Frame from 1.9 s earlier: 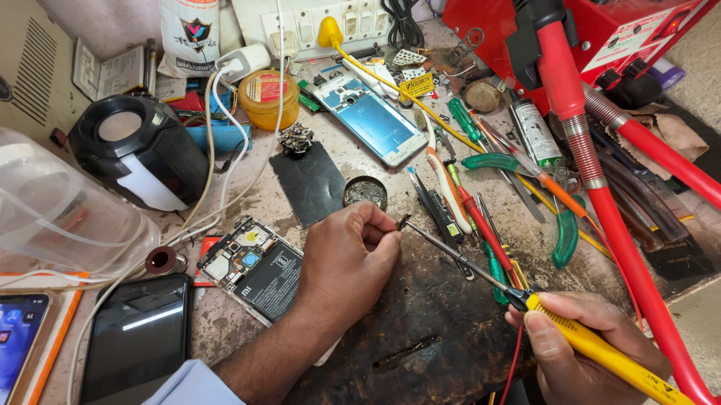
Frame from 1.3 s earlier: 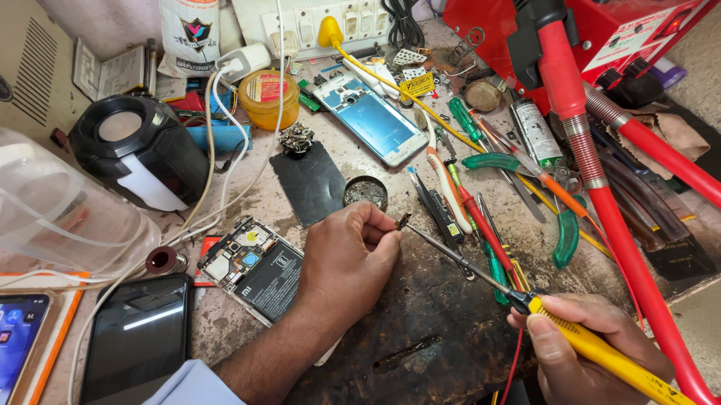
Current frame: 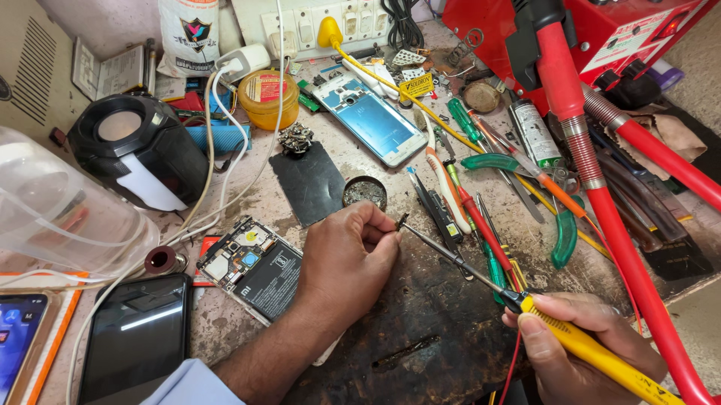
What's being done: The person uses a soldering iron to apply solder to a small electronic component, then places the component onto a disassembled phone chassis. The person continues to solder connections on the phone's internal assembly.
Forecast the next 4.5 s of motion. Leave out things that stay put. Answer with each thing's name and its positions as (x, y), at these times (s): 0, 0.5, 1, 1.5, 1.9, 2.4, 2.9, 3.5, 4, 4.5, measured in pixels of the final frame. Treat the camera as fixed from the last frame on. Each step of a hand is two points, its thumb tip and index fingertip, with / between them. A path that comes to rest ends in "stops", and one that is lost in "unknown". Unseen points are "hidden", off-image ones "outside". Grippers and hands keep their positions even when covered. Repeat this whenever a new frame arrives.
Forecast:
yellow-handled soldering iron: (537, 311) (541, 311) (539, 309) (542, 312) (536, 310) (551, 312) (548, 310) (541, 310) (542, 309) (568, 303)
right hand: (530, 314)/(544, 306) (536, 316)/(551, 306) (534, 315)/(546, 303) (538, 316)/(550, 309) (530, 316)/(544, 303) (547, 313)/(560, 306) (543, 316)/(556, 309) (536, 316)/(548, 309) (538, 315)/(549, 309) (567, 312)/(575, 303)

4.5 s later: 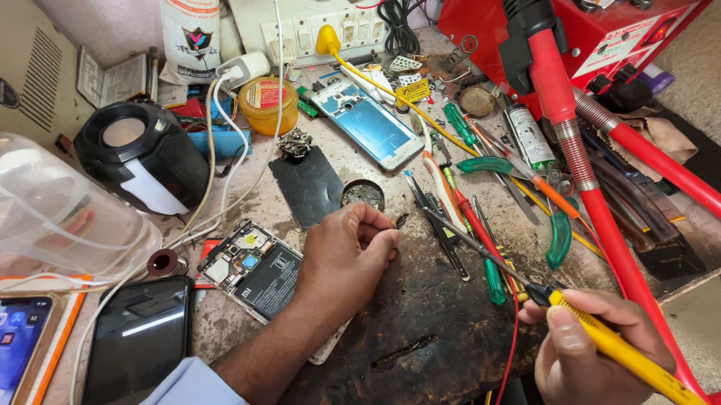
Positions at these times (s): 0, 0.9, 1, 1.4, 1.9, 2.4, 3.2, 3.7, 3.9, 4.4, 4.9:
yellow-handled soldering iron: (562, 303) (544, 322) (541, 320) (525, 326) (516, 325) (521, 327) (510, 326) (507, 326) (514, 328) (512, 324) (506, 323)
right hand: (561, 311)/(569, 302) (537, 331)/(559, 320) (541, 328)/(561, 315) (521, 334)/(541, 324) (508, 335)/(531, 320) (514, 333)/(534, 321) (505, 337)/(527, 322) (506, 337)/(524, 323) (510, 339)/(531, 322) (508, 335)/(528, 321) (502, 331)/(522, 319)

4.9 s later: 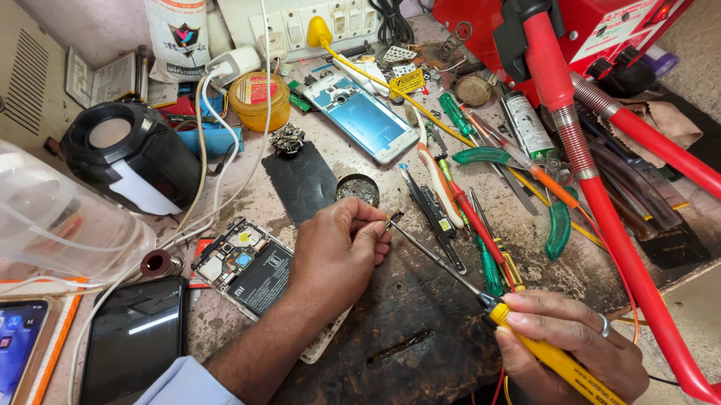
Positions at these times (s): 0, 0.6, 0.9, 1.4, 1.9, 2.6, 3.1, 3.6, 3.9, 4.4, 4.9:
yellow-handled soldering iron: (504, 316) (549, 314) (560, 304) (565, 295) (576, 288) (563, 347) outside (554, 404) outside outside (577, 384)
opened white phone chassis with black Mi battery: (266, 281) (266, 281) (266, 281) (266, 281) (289, 288) (297, 286) (331, 301) (364, 300) (382, 308) (382, 304) (360, 287)
left hand: (379, 224)/(383, 226) (376, 219)/(382, 223) (386, 227)/(384, 227) (334, 235)/(332, 217) (356, 315)/(342, 278) (322, 353)/(333, 253) (338, 380)/(385, 286) (372, 370)/(419, 273) (390, 382)/(438, 264) (396, 384)/(434, 252) (378, 358)/(399, 227)
right hand: (500, 324)/(519, 312) (545, 319)/(566, 311) (558, 315)/(578, 313) (562, 309)/(603, 295) (589, 323)/(605, 302) (574, 377)/(587, 338) (557, 403)/(538, 376) outside/(551, 395) outside outside outside/(597, 382)

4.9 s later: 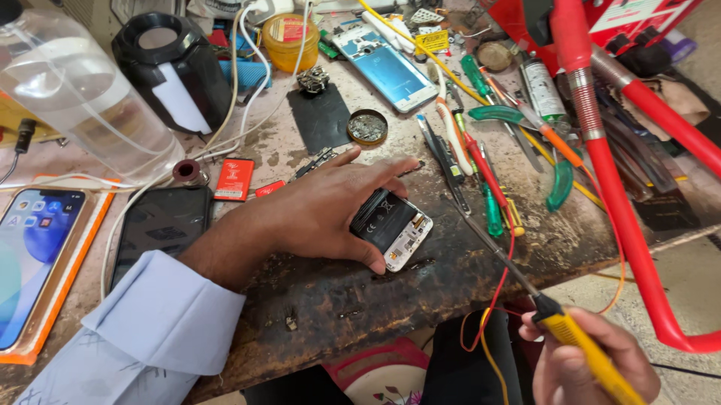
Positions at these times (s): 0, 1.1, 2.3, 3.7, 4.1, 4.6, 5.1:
yellow-handled soldering iron: (557, 323) (585, 288) (574, 262) (566, 254) stops
opened white phone chassis with black Mi battery: (368, 211) (349, 208) (338, 215) stops
left hand: (378, 274)/(413, 157) (377, 266)/(400, 189) (384, 283)/(400, 194) (382, 289)/(401, 200) stops
right hand: (576, 349)/(575, 323) (647, 298)/(595, 294) (614, 249)/(591, 269) (603, 234)/(580, 248) (602, 239)/(579, 247) (599, 242)/(584, 249) (597, 243)/(584, 251)

